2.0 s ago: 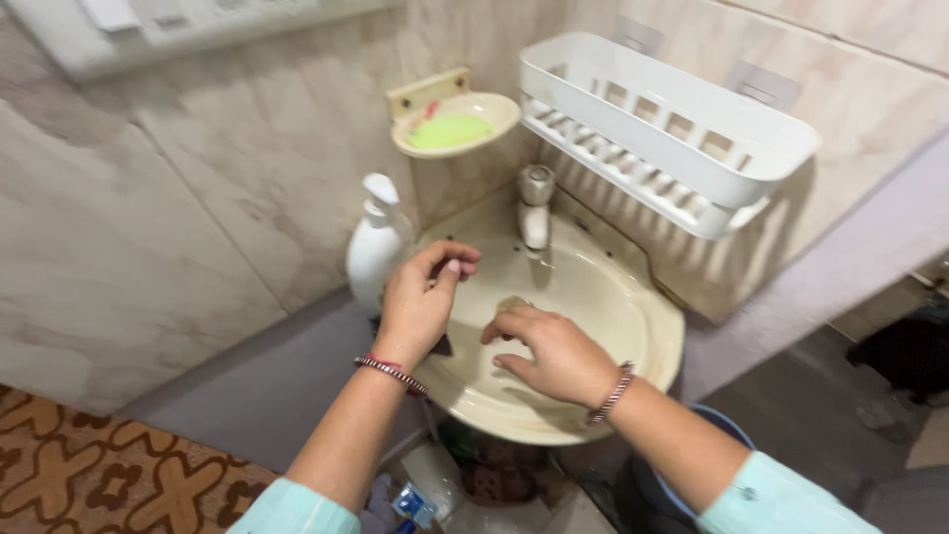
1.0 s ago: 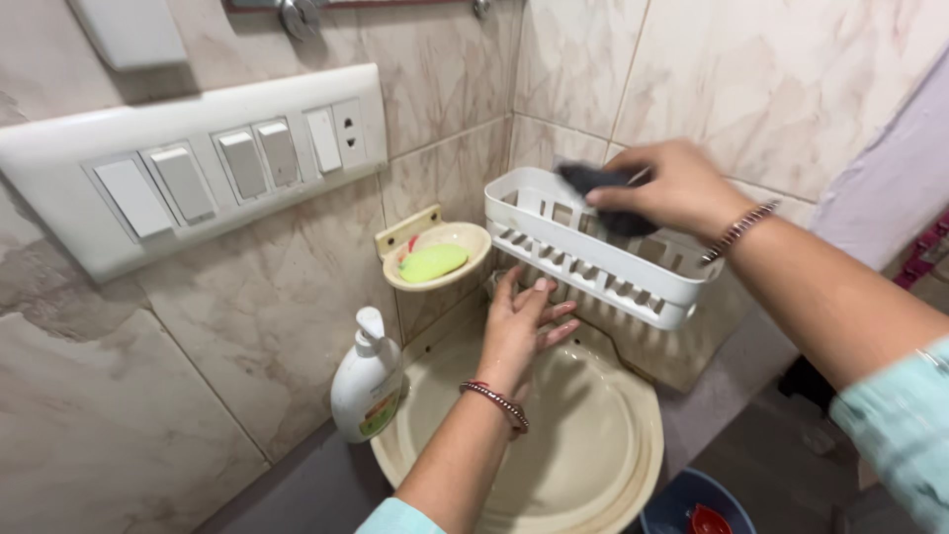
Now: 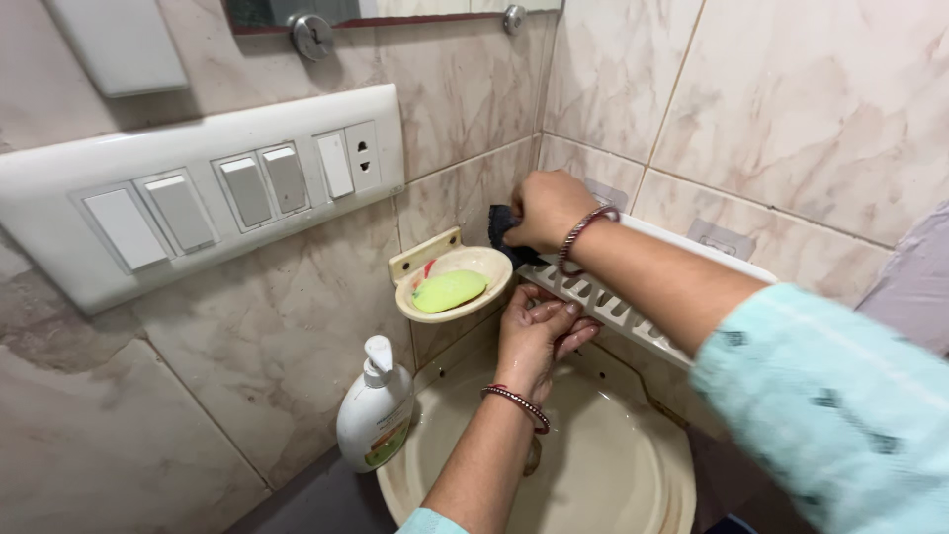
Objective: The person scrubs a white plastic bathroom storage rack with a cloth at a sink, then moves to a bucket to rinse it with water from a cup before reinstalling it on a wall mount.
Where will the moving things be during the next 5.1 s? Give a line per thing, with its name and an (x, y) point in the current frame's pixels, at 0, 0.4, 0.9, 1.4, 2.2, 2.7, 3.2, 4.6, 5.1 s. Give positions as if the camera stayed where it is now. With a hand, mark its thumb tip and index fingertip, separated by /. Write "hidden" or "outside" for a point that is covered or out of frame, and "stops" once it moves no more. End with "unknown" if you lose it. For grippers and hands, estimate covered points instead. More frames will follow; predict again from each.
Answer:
dark scrubbing cloth: (507, 233) (703, 345) (503, 233) (579, 286) (539, 249) (571, 276) (621, 275) (761, 344) (748, 344)
left hand: (575, 303)/(557, 292) (566, 304)/(550, 295) (567, 306)/(555, 284) (532, 284)/(552, 287) (519, 288)/(547, 291) (535, 297)/(550, 298) (572, 329)/(583, 310) (615, 312)/(647, 333) (607, 308)/(643, 329)
right hand: (510, 241)/(523, 219) (713, 355)/(719, 321) (515, 248)/(530, 228) (587, 310)/(608, 267) (552, 265)/(572, 257) (578, 295)/(608, 275) (629, 297)/(657, 298) (789, 341)/(763, 309) (772, 347)/(744, 315)

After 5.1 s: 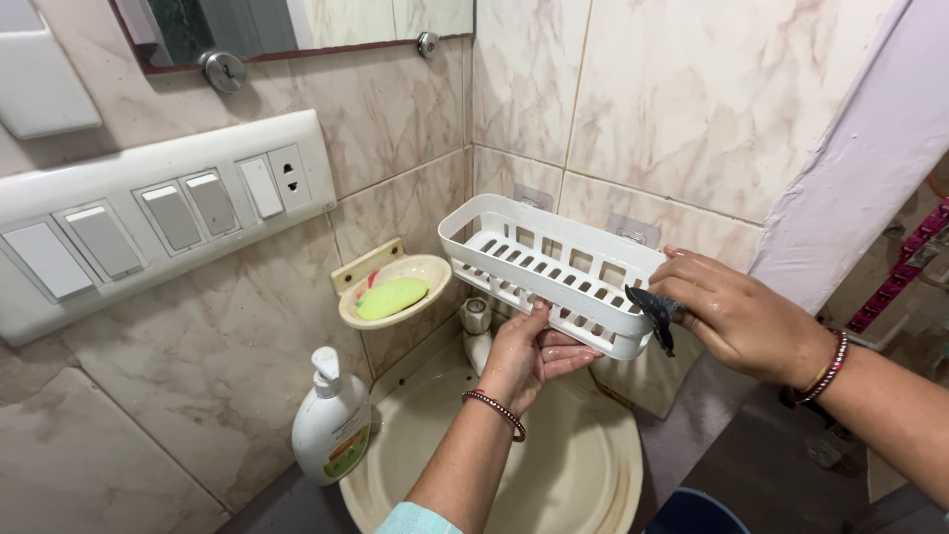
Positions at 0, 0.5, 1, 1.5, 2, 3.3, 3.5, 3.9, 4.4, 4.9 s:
white plastic storage rack: (552, 273) (555, 274) (552, 267) (584, 246) (554, 436) (523, 444) (512, 440) (510, 441) (519, 439) (523, 440)
dark scrubbing cloth: (654, 314) (666, 303) (663, 287) (737, 279) (688, 403) (568, 437) (517, 436) (528, 481) (527, 486) hidden
left hand: (538, 298)/(574, 313) (552, 305)/(556, 276) (541, 298)/(556, 277) (569, 282)/(595, 277) (534, 450)/(556, 427) (493, 435)/(466, 407) (489, 436)/(459, 407) (487, 437)/(467, 401) (487, 428)/(472, 395) (489, 428)/(478, 394)
right hand: (674, 315)/(648, 289) (690, 299)/(649, 281) (678, 290)/(650, 273) (715, 284)/(707, 270) (706, 401)/(672, 374) (588, 444)/(580, 411) (538, 465)/(524, 453) (540, 505)/(534, 500) (543, 487)/(543, 489) (543, 473)/(543, 469)

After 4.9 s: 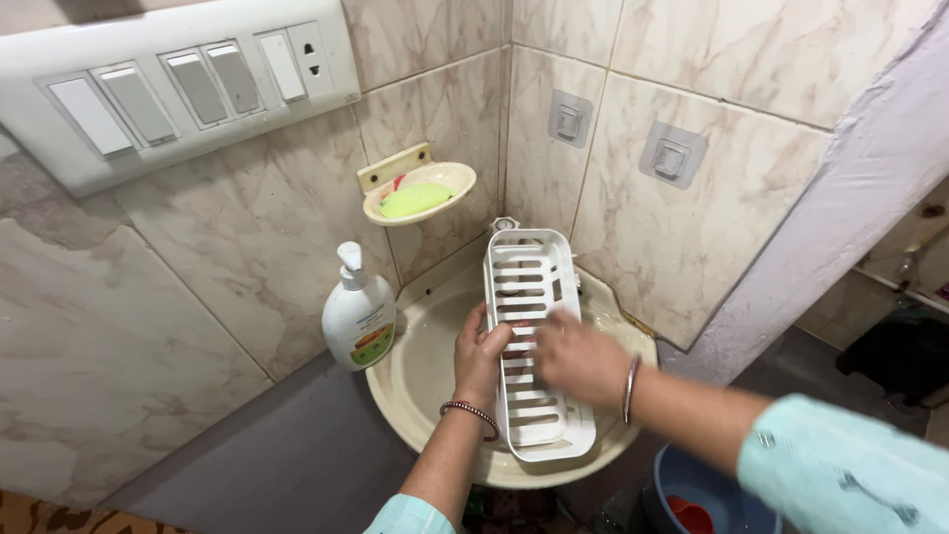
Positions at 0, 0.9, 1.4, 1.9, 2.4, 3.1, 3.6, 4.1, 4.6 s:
white plastic storage rack: (538, 343) (538, 340) (534, 340) (530, 341) (528, 340) (527, 337) (521, 339) (539, 346) (518, 339)
dark scrubbing cloth: hidden hidden (548, 430) (510, 423) (510, 430) (526, 435) (530, 434) (511, 248) (528, 377)
right hand: (555, 375)/(556, 372) (548, 427)/(550, 429) (551, 428)/(549, 425) (528, 435)/(515, 433) (524, 432)/(509, 434) (536, 432)/(526, 432) (545, 435)/(542, 436) (526, 292)/(515, 262) (551, 415)/(541, 402)

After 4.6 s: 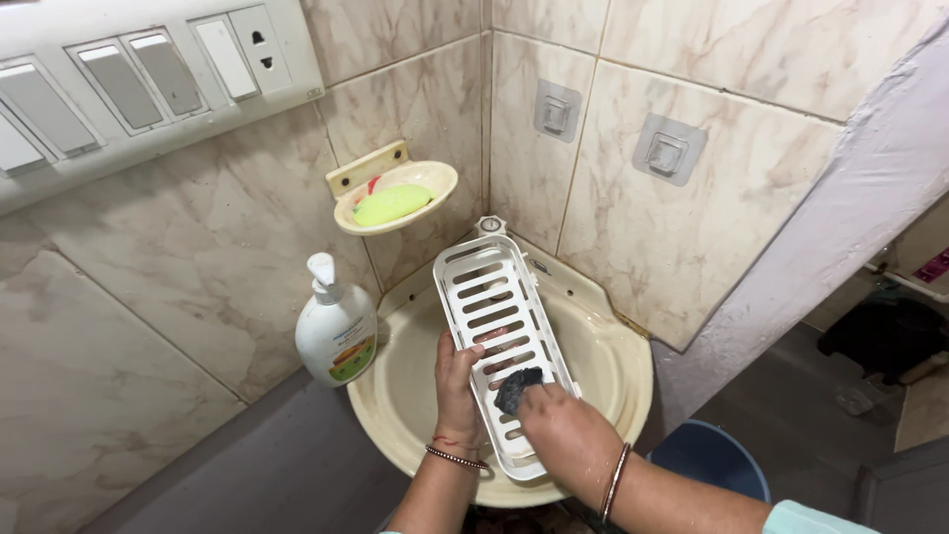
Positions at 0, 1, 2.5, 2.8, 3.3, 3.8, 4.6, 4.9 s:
white plastic storage rack: (506, 350) (525, 359) (526, 356) (523, 349) (526, 349) (520, 354) (516, 352) (523, 356)
dark scrubbing cloth: (517, 390) (467, 275) (484, 315) (514, 320) (562, 329) (537, 298) (531, 410) (551, 259)
left hand: (477, 347)/(477, 318) (494, 366)/(474, 304) (489, 351)/(486, 311) (495, 347)/(474, 309) (499, 348)/(472, 315) (501, 351)/(473, 315) (496, 346)/(470, 318) (500, 353)/(467, 322)
right hand: (542, 430)/(532, 416) (477, 295)/(467, 285) (494, 329)/(487, 325) (509, 418)/(498, 406) (541, 378)/(542, 369) (523, 345)/(529, 318) (561, 437)/(556, 436) (545, 312)/(544, 306)

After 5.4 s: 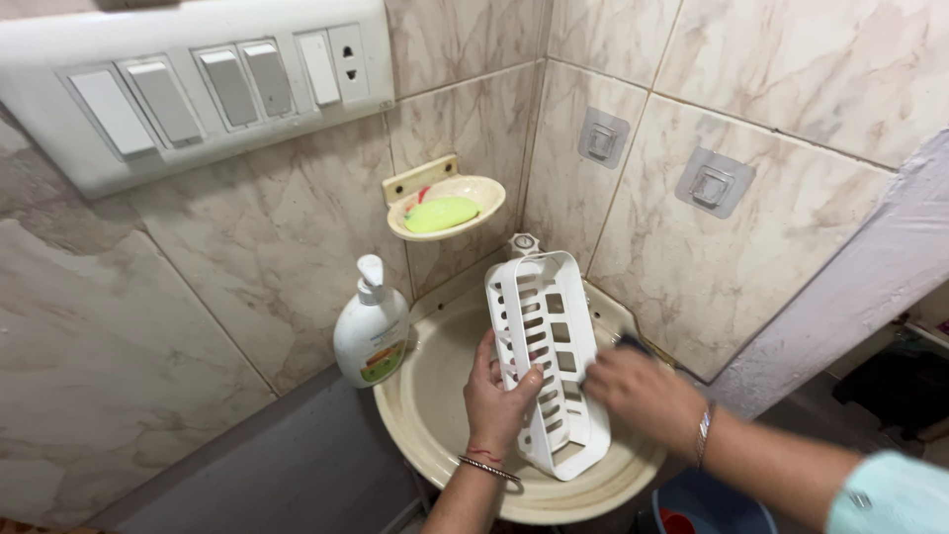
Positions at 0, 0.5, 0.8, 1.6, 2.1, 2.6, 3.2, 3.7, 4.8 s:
dark scrubbing cloth: (626, 350) (590, 352) (564, 295) (618, 364) (608, 347) (574, 270) (563, 317) (568, 354) (578, 400)
right hand: (609, 401)/(586, 383) (601, 383)/(579, 348) (591, 307)/(573, 291) (602, 424)/(583, 412) (588, 407)/(580, 397) (563, 333)/(558, 325) (561, 367)/(545, 357) (572, 409)/(558, 400) (578, 457)/(562, 447)

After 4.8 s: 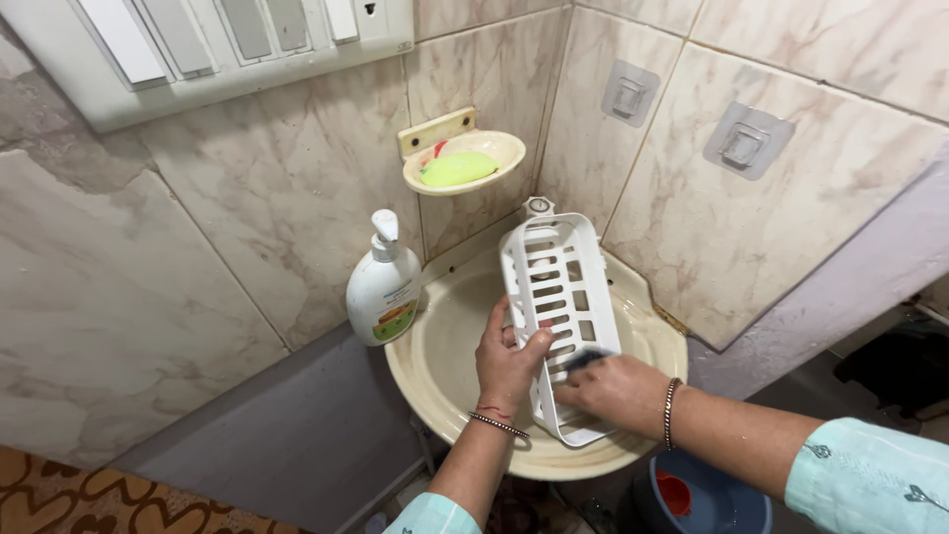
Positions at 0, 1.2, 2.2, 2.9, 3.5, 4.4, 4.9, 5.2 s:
dark scrubbing cloth: (587, 360) (525, 314) (530, 263) (533, 255) (526, 258) (524, 265) (523, 256) (530, 250)
left hand: (545, 332)/(517, 294) (519, 336)/(511, 297) (524, 341)/(522, 288) (527, 285)/(507, 240) (538, 304)/(512, 226) (539, 306)/(509, 225) (541, 310)/(503, 229) (544, 315)/(502, 235)
right hand: (583, 415)/(568, 405) (530, 349)/(519, 324) (541, 249)/(534, 234) (518, 246)/(525, 231) (512, 238)/(518, 228) (519, 266)/(516, 260) (514, 256)/(514, 242) (527, 234)/(536, 226)

